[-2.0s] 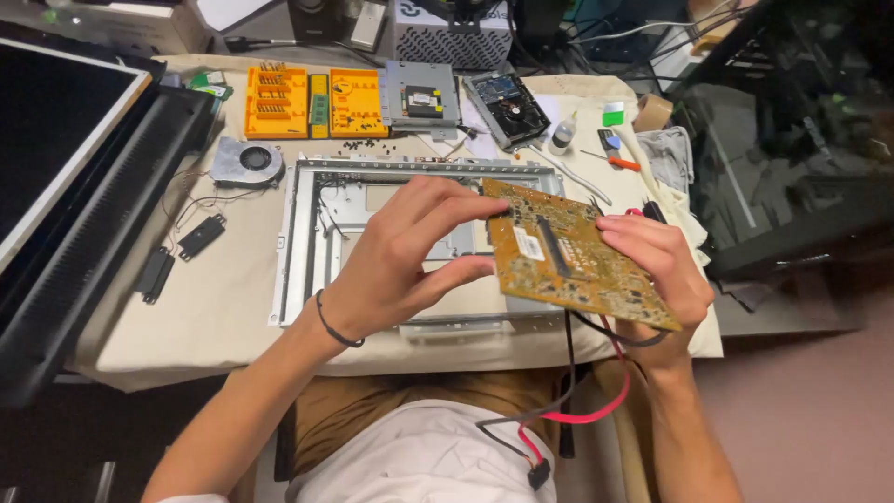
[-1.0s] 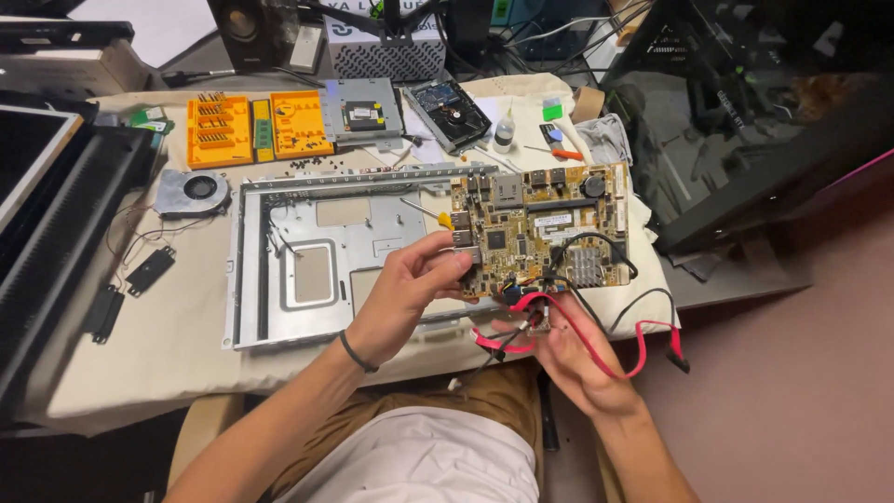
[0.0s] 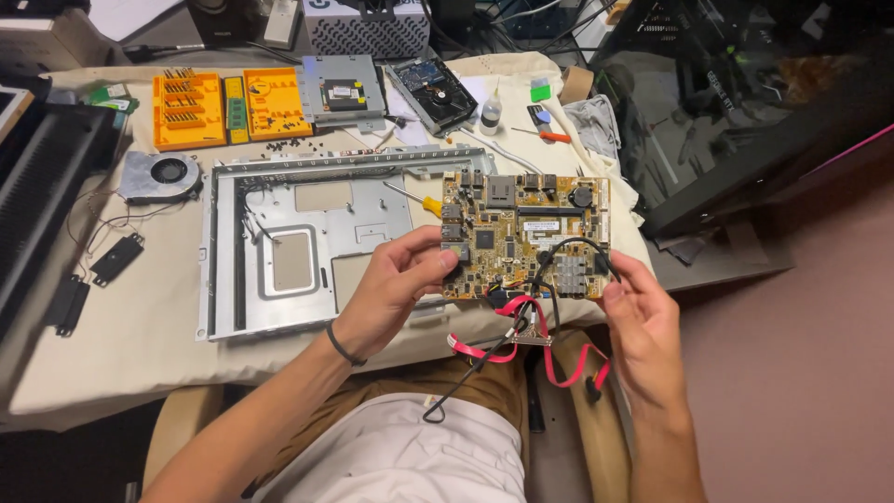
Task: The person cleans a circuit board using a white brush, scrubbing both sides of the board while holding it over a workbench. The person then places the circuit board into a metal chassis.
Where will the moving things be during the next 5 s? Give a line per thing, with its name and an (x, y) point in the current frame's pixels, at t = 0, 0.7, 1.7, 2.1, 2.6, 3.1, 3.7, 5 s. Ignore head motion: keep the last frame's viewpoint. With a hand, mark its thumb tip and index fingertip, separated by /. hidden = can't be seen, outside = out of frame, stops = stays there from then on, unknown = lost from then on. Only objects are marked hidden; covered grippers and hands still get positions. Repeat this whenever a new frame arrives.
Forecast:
yellow-brown circuit board with cables: (527, 235) (608, 204) (597, 243) (586, 245) (586, 245) (586, 245) (586, 245) (592, 240)
white toothbrush: (501, 151) (501, 151) (501, 151) (501, 151) (501, 151) (501, 151) (519, 138) (617, 239)
left hand: (442, 260)/(454, 243) (535, 220)/(532, 204) (586, 257)/(558, 239) (550, 260)/(550, 232) (459, 270)/(471, 245) (454, 304)/(463, 263) (455, 307)/(459, 271) (572, 300)/(556, 256)
right hand: (612, 287)/(609, 264) (679, 242)/(666, 226) (638, 271)/(644, 264) (639, 270)/(656, 258) (609, 259)/(621, 251) (557, 178)/(557, 170) (535, 148)/(534, 149) (633, 269)/(622, 248)

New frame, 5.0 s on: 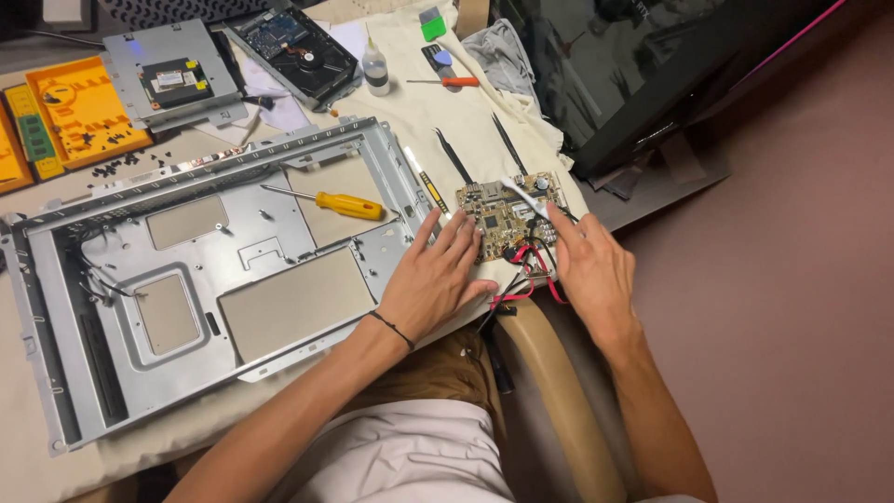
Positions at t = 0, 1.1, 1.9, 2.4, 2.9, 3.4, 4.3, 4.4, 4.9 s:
white toothbrush: (538, 207) (557, 202) (568, 205) (586, 198) (580, 201) (594, 228) (610, 238) (600, 222) (609, 246)
right hand: (564, 233)/(549, 210) (584, 225)/(574, 207) (592, 232)/(578, 210) (611, 229)/(597, 207) (601, 233)/(589, 207) (620, 261)/(602, 235) (626, 264)/(611, 241) (615, 244)/(601, 222) (627, 264)/(610, 245)

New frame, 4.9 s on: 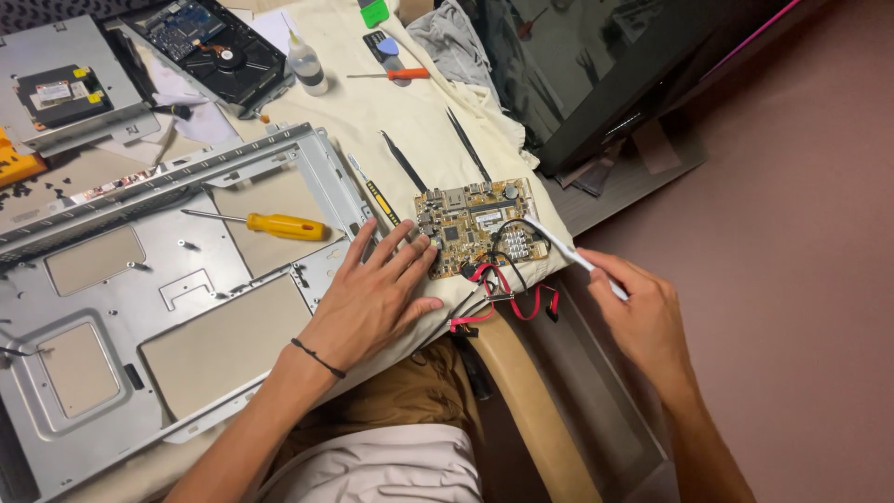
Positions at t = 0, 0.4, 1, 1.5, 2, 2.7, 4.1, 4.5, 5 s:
white toothbrush: (574, 256) (501, 246) (523, 256) (511, 271) (487, 266) (487, 268) (464, 233) (449, 215) (473, 209)
left hand: (447, 304)/(434, 252) (446, 305)/(434, 253) (446, 304)/(433, 253) (443, 302)/(431, 252) (439, 300)/(429, 259) (431, 292)/(414, 285) (432, 287)/(426, 265) stops
right hand: (596, 272)/(576, 251) (523, 276)/(507, 254) (540, 284)/(527, 259) (530, 290)/(513, 270) (502, 283)/(484, 264) (507, 290)/(489, 268) (486, 249)/(465, 231) (471, 235)/(456, 221) (492, 228)/(481, 211)

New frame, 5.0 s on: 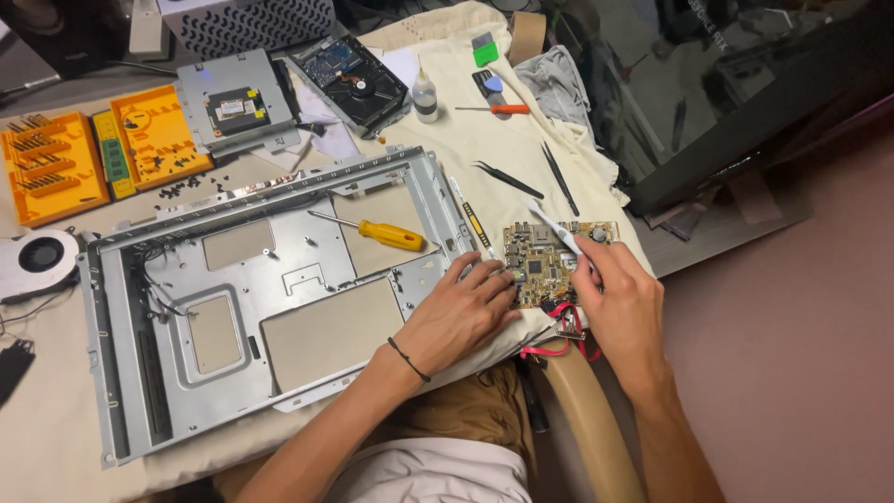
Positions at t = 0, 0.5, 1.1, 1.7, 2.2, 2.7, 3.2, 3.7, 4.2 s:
yellow-brown circuit board with cables: (563, 263) (564, 264) (562, 264) (563, 264) (562, 264) (566, 275) stops
white toothbrush: (567, 240) (564, 252) (575, 281) (567, 276) (563, 275) (566, 268) (560, 319) (555, 355) (544, 342)
left hand: (519, 308)/(512, 289) (520, 311)/(512, 293) (517, 312)/(509, 294) (518, 312)/(507, 295) (518, 310)/(508, 293) (519, 313)/(511, 295) (518, 313)/(501, 302) (497, 307)/(504, 295) (482, 297)/(499, 297)
right hand: (584, 260)/(574, 244) (581, 266)/(569, 251) (596, 302)/(585, 288) (582, 299)/(576, 286) (575, 298)/(571, 283) (574, 291)/(572, 275) (571, 348)/(571, 330) (572, 386)/(564, 367) (553, 379)/(553, 354)

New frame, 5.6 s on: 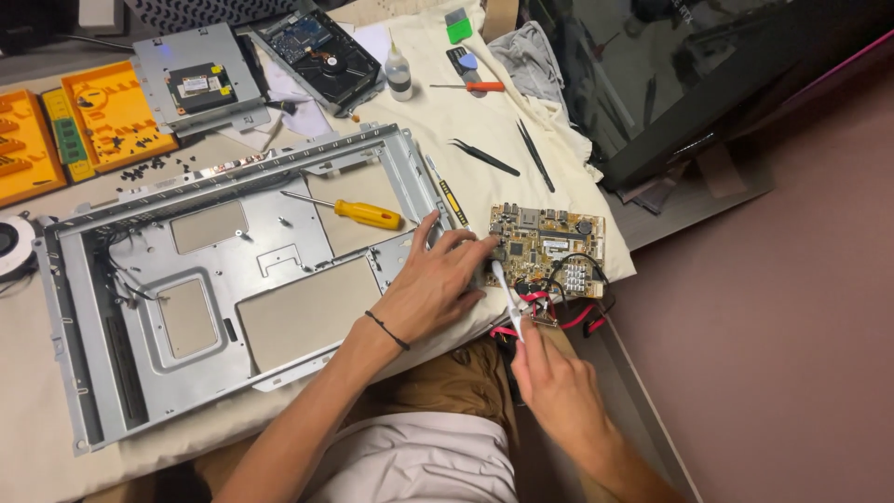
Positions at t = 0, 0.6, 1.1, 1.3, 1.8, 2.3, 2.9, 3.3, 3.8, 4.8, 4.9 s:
white toothbrush: (513, 307) (563, 306) (601, 313) (622, 308) (625, 312) (636, 281) (614, 311) (612, 342) (634, 280) (618, 253) (626, 228)
left hand: (480, 292)/(495, 242) (491, 296)/(497, 254) (491, 291)/(496, 258) (492, 291)/(496, 261) (497, 291)/(499, 265) (491, 293)/(490, 273) (497, 302)/(488, 282) stops
right hand: (520, 349)/(522, 320) (582, 334)/(567, 306) (629, 343)/(612, 318) (650, 339)/(639, 320) (644, 338)/(644, 327) (645, 300)/(651, 302) (612, 324)/(626, 323) (612, 364)/(622, 358) (644, 296)/(647, 287) (625, 266)/(632, 257) (633, 243)/(640, 237)

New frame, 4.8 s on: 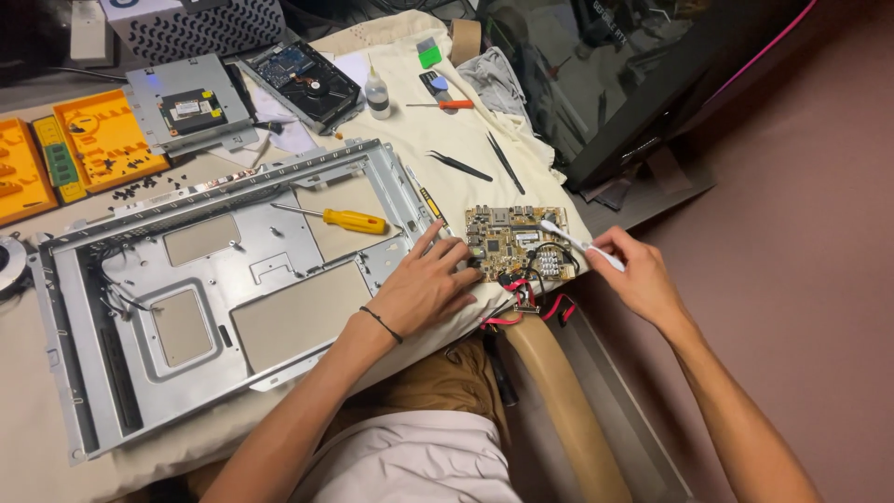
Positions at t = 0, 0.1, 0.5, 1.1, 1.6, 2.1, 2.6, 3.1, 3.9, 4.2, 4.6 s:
yellow-brown circuit board with cables: (520, 243) (519, 244) (518, 242) (516, 241) (515, 241) (516, 241) (521, 236) (536, 219) (505, 224) stops
white toothbrush: (583, 246) (587, 223) (572, 231) (568, 235) (599, 228) (565, 276) (581, 289) (625, 196) (590, 223) (577, 267) (495, 229)
left hand: (477, 298)/(468, 278) (477, 297)/(469, 278) (477, 298)/(466, 279) (476, 298)/(465, 279) (475, 298)/(470, 277) (474, 296)/(464, 279) (473, 284)/(463, 273) (478, 231)/(481, 226) (464, 250)/(447, 203) (481, 288)/(455, 228) (475, 298)/(474, 256)
right hand: (589, 257)/(595, 249) (594, 235)/(600, 230) (580, 241)/(585, 231) (579, 246)/(583, 236) (615, 239)/(622, 242) (562, 282)/(563, 253) (566, 266)/(575, 248) (584, 200)/(599, 196) (586, 234)/(593, 224) (583, 277)/(576, 266) (508, 247)/(498, 228)

